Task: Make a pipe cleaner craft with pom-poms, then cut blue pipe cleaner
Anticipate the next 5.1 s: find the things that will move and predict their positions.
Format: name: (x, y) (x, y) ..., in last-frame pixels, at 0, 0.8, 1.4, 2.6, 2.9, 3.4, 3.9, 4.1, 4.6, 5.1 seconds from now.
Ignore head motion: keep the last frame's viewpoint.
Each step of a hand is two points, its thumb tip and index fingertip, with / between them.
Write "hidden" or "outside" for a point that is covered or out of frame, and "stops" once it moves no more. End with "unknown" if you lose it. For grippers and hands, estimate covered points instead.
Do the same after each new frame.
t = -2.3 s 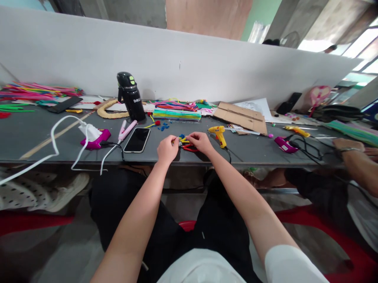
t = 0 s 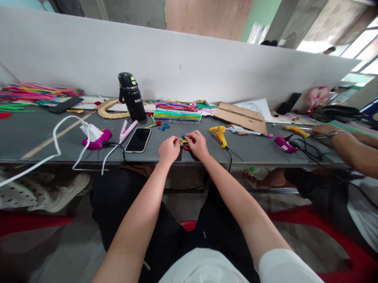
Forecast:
yellow pipe cleaner craft with blue pom-poms: (182, 139) (183, 140) (183, 140) (146, 130) (132, 130) (119, 132) (131, 130) (135, 130) (136, 129) (132, 128)
left hand: (180, 139)/(179, 141) (180, 140)/(180, 142) (179, 140)/(180, 141) (148, 134)/(150, 136) (137, 133)/(139, 134) (125, 135)/(127, 137) (134, 134)/(137, 136) (137, 135)/(141, 138) (138, 134)/(141, 138) (135, 134)/(138, 136)
right hand: (186, 137)/(185, 138) (186, 137)/(185, 138) (187, 142)/(184, 134) (163, 130)/(161, 129) (173, 121)/(172, 124) (192, 113)/(191, 114) (148, 124)/(144, 121) (141, 118)/(138, 127) (147, 125)/(155, 131) (184, 122)/(186, 122)

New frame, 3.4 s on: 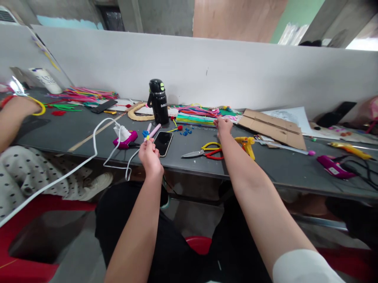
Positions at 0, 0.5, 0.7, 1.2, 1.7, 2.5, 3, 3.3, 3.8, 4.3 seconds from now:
yellow pipe cleaner craft with blue pom-poms: (146, 136) (157, 135) (161, 135) (163, 135) (159, 134) (164, 135) (171, 135) (175, 134) (174, 136) (180, 139)
left hand: (152, 139)/(153, 141) (160, 139)/(162, 141) (163, 140)/(166, 143) (164, 140)/(166, 144) (161, 139)/(164, 142) (167, 140)/(169, 144) (173, 141)/(175, 144) (177, 140)/(178, 144) (176, 141)/(178, 144) (191, 144)/(188, 143)
right hand: (217, 120)/(216, 120) (174, 129)/(170, 126) (168, 124)/(164, 132) (171, 130)/(178, 136) (206, 129)/(209, 128) (186, 130)/(186, 130) (183, 132)/(186, 133) (183, 129)/(187, 132) (185, 123)/(189, 128) (198, 141)/(199, 141)

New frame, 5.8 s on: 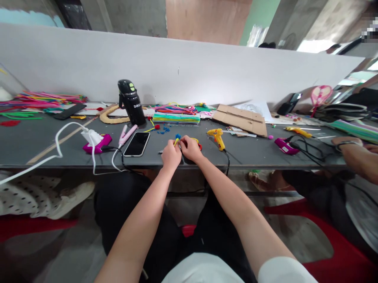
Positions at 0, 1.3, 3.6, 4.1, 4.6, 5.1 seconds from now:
yellow pipe cleaner craft with blue pom-poms: (177, 139) (157, 133) (160, 134) (171, 138) (172, 140) (174, 142)
yellow hot glue gun: (217, 136) (217, 136) (217, 136) (217, 135) (199, 139) (193, 144)
left hand: (177, 143)/(177, 143) (163, 136)/(163, 138) (165, 138)/(166, 141) (174, 142)/(171, 148) (173, 143)/(173, 148) (173, 145)/(172, 145)
right hand: (181, 142)/(180, 144) (193, 133)/(192, 135) (187, 138)/(191, 145) (213, 139)/(222, 138) (192, 141)/(193, 145) (189, 150)/(191, 155)

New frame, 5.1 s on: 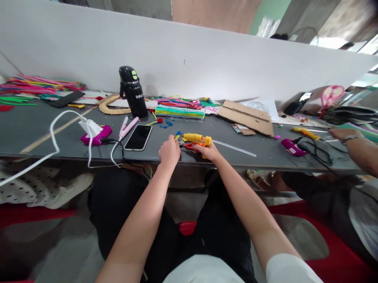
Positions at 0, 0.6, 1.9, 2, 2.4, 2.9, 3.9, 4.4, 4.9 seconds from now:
yellow hot glue gun: (198, 140) (197, 140) (197, 140) (197, 140) (203, 137) (220, 131) stops
right hand: (193, 146)/(195, 152) (192, 146)/(194, 150) (193, 145)/(190, 142) (194, 145)/(190, 142) (196, 140)/(194, 138) (214, 136)/(219, 138) (188, 141)/(186, 137) (183, 139)/(184, 140) (187, 136)/(188, 137)

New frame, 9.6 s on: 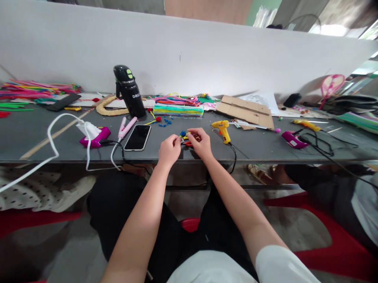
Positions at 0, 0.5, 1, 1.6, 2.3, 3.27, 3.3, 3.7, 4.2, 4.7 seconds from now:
yellow pipe cleaner craft with blue pom-poms: (182, 136) (182, 137) (183, 137) (182, 136) (181, 136) (182, 137) (182, 136) (175, 131) (150, 129) (144, 130)
left hand: (180, 139)/(182, 143) (180, 139)/(182, 143) (181, 140)/(182, 144) (180, 139)/(181, 144) (179, 139)/(181, 144) (180, 140)/(182, 145) (180, 139)/(182, 144) (175, 134)/(175, 139) (153, 132)/(155, 136) (147, 134)/(149, 137)
right hand: (188, 134)/(188, 132) (186, 136)/(186, 136) (187, 135)/(187, 138) (188, 136)/(186, 134) (186, 137)/(186, 138) (189, 133)/(187, 135) (190, 133)/(187, 134) (189, 133)/(187, 132) (165, 127)/(164, 125) (166, 126)/(164, 125)

